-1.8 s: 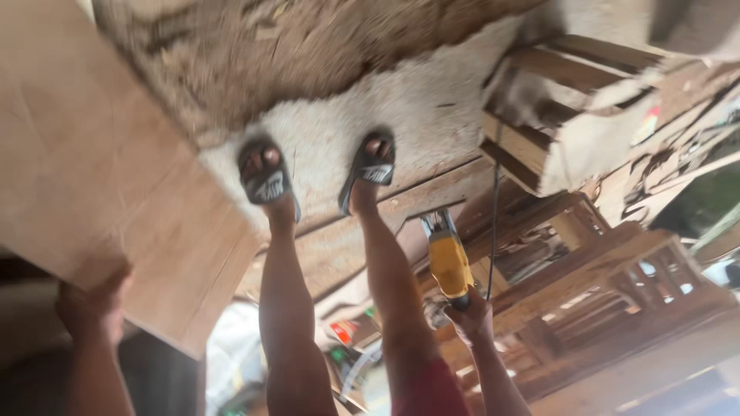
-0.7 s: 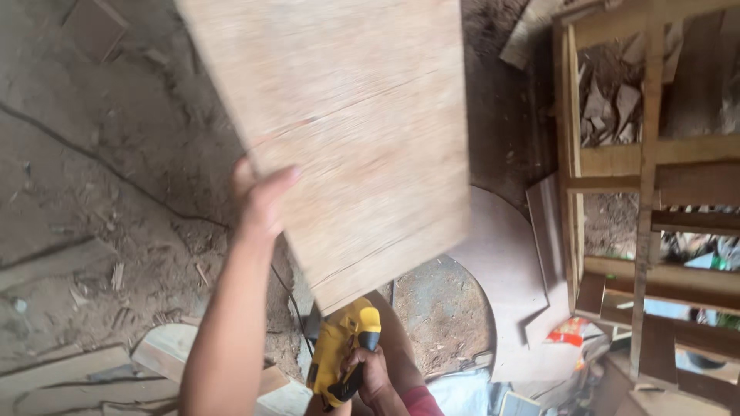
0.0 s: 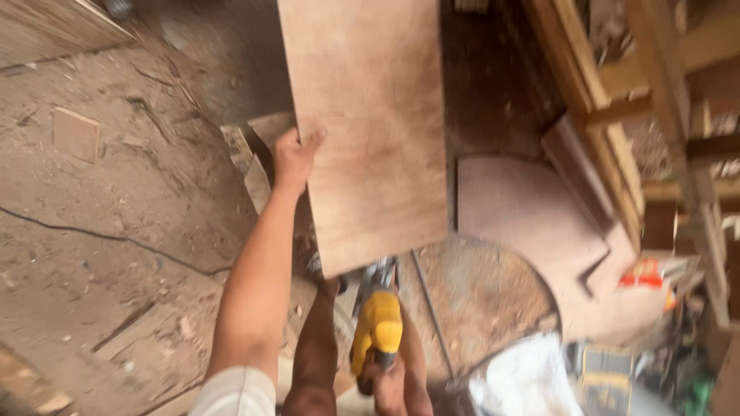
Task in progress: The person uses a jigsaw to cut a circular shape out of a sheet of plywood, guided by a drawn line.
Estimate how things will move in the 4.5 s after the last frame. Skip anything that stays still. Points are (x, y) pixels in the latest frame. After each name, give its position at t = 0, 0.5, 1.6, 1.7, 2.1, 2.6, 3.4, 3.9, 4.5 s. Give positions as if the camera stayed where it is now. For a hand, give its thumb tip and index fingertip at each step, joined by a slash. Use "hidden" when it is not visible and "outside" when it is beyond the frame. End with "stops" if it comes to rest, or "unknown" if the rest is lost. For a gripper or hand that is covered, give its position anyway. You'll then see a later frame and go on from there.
rectangular plywood sheet: (368, 104) (375, 114) (376, 95) (371, 87) (372, 84) (378, 93) (385, 132) (397, 159) (398, 168)
yellow and black corded jigsaw: (377, 326) (388, 335) (432, 331) (429, 328) (426, 317) (433, 328) (436, 337) stops
left hand: (335, 116)/(323, 123) (329, 128)/(314, 92) (342, 140)/(308, 101) (334, 132)/(307, 96) (330, 129)/(307, 98) (364, 170)/(319, 136) (367, 175)/(323, 139) (368, 181)/(327, 146) (369, 182)/(327, 149)
right hand: (367, 359)/(368, 344) (379, 374)/(382, 354) (431, 386)/(437, 361) (430, 384)/(434, 364) (420, 366)/(426, 349) (423, 368)/(426, 363) (430, 382)/(434, 377) (433, 377)/(437, 376) (433, 376)/(437, 375)

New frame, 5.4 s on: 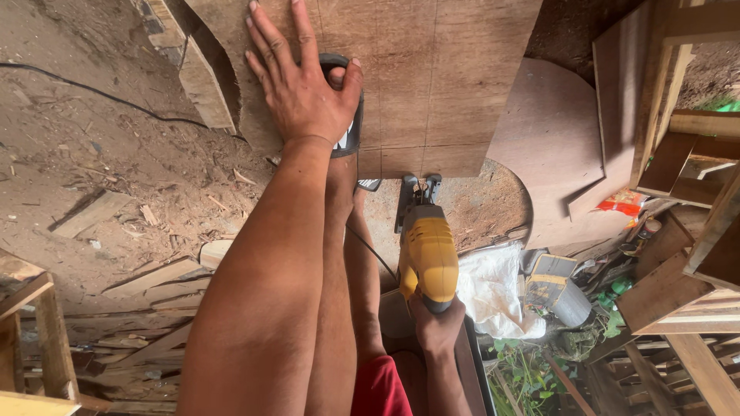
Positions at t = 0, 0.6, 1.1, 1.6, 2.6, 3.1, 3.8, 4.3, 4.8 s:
rectangular plywood sheet: (410, 35) (410, 49) (410, 58) (412, 70) (415, 69) (415, 50) (415, 34) (415, 22) (411, 11)
yellow and black corded jigsaw: (428, 251) (429, 251) (428, 251) (427, 251) (424, 247) (427, 244) (430, 236) (433, 232) (439, 228)
left hand: (357, 58)/outside (354, 65)/(294, 7) (356, 68)/(299, 14) (355, 69)/(303, 23) (353, 70)/(304, 22) (354, 68)/(300, 5) (364, 65)/outside stops
right hand: (416, 297)/(419, 293) (417, 298)/(420, 295) (416, 298)/(418, 295) (414, 294)/(418, 292) (413, 292)/(419, 286) (414, 287)/(418, 286) (416, 279)/(420, 277) (419, 273)/(422, 270) (425, 273)/(429, 267)

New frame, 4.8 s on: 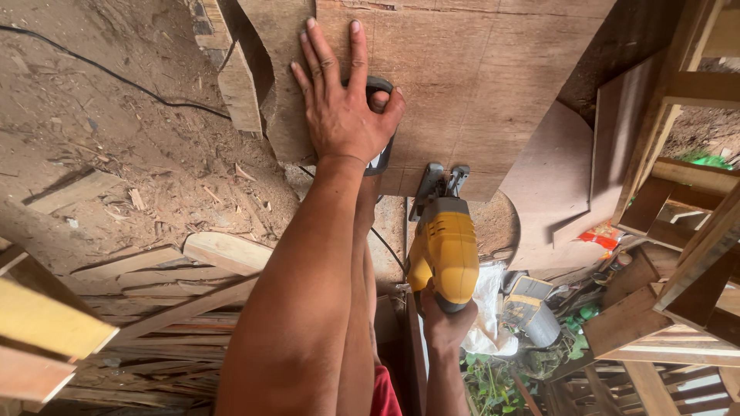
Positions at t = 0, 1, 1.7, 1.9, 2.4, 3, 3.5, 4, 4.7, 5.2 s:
rectangular plywood sheet: (451, 44) (470, 22) (471, 27) (471, 26) (474, 22) (481, 13) (482, 2) outside outside outside
yellow and black corded jigsaw: (444, 247) (456, 243) (456, 244) (456, 243) (459, 242) (464, 235) (467, 231) (468, 228) (475, 221) (479, 220)
left hand: (398, 89)/(356, 17) (404, 88)/(366, 18) (403, 89)/(366, 18) (403, 89)/(366, 19) (404, 89)/(367, 19) (408, 89)/(370, 17) (408, 89)/(371, 19) (408, 89)/(372, 19) (410, 90)/(375, 22) (413, 90)/(378, 20)
right hand: (428, 290)/(431, 284) (443, 290)/(448, 275) (444, 291)/(447, 276) (444, 290)/(447, 274) (445, 288)/(450, 273) (450, 283)/(455, 269) (453, 281)/(458, 265) (454, 277)/(460, 263) (461, 272)/(466, 257) (467, 270)/(469, 258)

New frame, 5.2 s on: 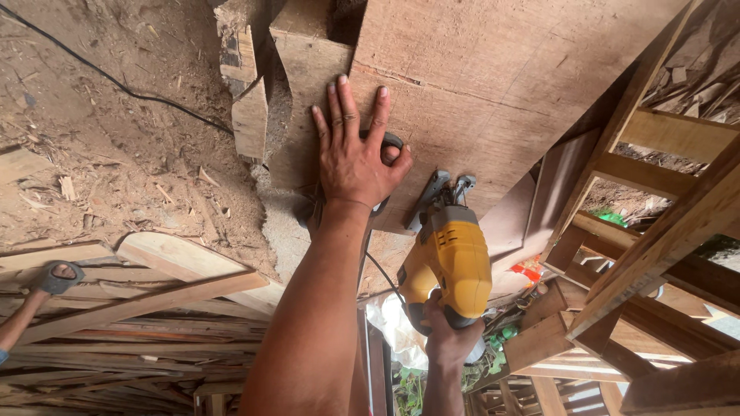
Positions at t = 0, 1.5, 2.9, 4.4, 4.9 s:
rectangular plywood sheet: (491, 75) (512, 38) (527, 5) outside outside
yellow and black corded jigsaw: (447, 262) (462, 247) (476, 232) (496, 206) (501, 199)
right hand: (434, 306)/(435, 294) (444, 294)/(447, 281) (458, 278)/(459, 267) (473, 261)/(474, 248) (476, 250)/(478, 243)

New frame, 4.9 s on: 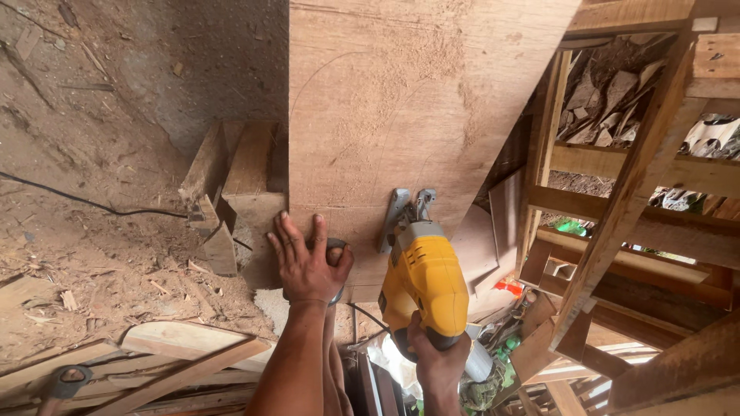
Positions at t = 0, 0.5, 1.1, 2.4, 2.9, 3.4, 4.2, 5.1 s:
rectangular plywood sheet: (410, 110) (410, 103) (413, 104) (417, 91) (405, 104) (378, 196) (390, 202) (371, 201)
yellow and black corded jigsaw: (425, 280) (428, 275) (431, 270) (436, 258) (431, 260) (424, 279) stops
left hand: (351, 243)/(324, 205) (354, 241)/(322, 203) (351, 241)/(323, 205) (353, 239)/(321, 202) (352, 237)/(320, 197) (358, 238)/(319, 196) (327, 237)/(282, 202) (318, 218)/(275, 194)
right hand: (414, 325)/(417, 316) (415, 324)/(418, 311) (420, 320)/(421, 308) (424, 309)/(425, 290) (436, 298)/(428, 278) (423, 240)/(434, 222) (389, 268)/(404, 249) (394, 255)/(399, 238)

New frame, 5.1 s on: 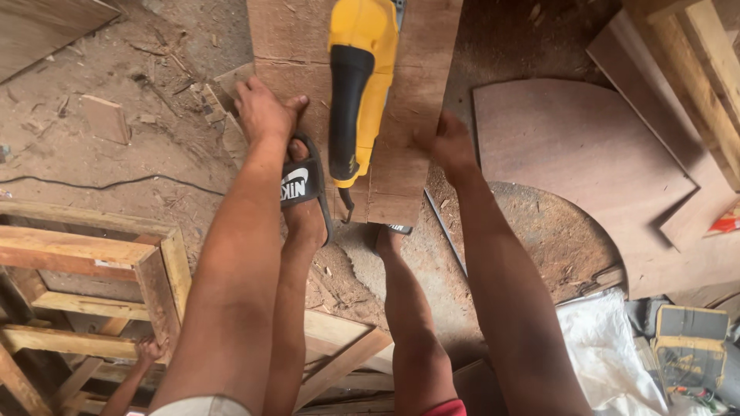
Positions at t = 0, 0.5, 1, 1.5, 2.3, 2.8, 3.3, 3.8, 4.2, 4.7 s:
rectangular plywood sheet: (353, 58) (364, 74) (357, 67) (357, 47) (363, 53) (362, 59) (365, 61) (361, 61) (356, 61) (354, 63)
yellow and black corded jigsaw: (361, 83) (361, 83) (361, 83) (361, 83) (341, 136) (340, 143) (336, 140) (338, 136) (342, 135) (345, 128)
left hand: (308, 97)/(256, 78) (305, 81)/(264, 76) (276, 120)/(254, 127) (301, 53)/(271, 5) (317, 99)/(286, 46) (318, 102)/(287, 52) stops
right hand: (413, 124)/(421, 108) (412, 115)/(428, 80) (380, 178)/(393, 149) (395, 183)/(414, 165) (299, 243)/(312, 240) (310, 259)/(317, 256) (313, 258)/(317, 259) (309, 251)/(316, 249) (307, 250)/(318, 246) (305, 245)/(318, 239)

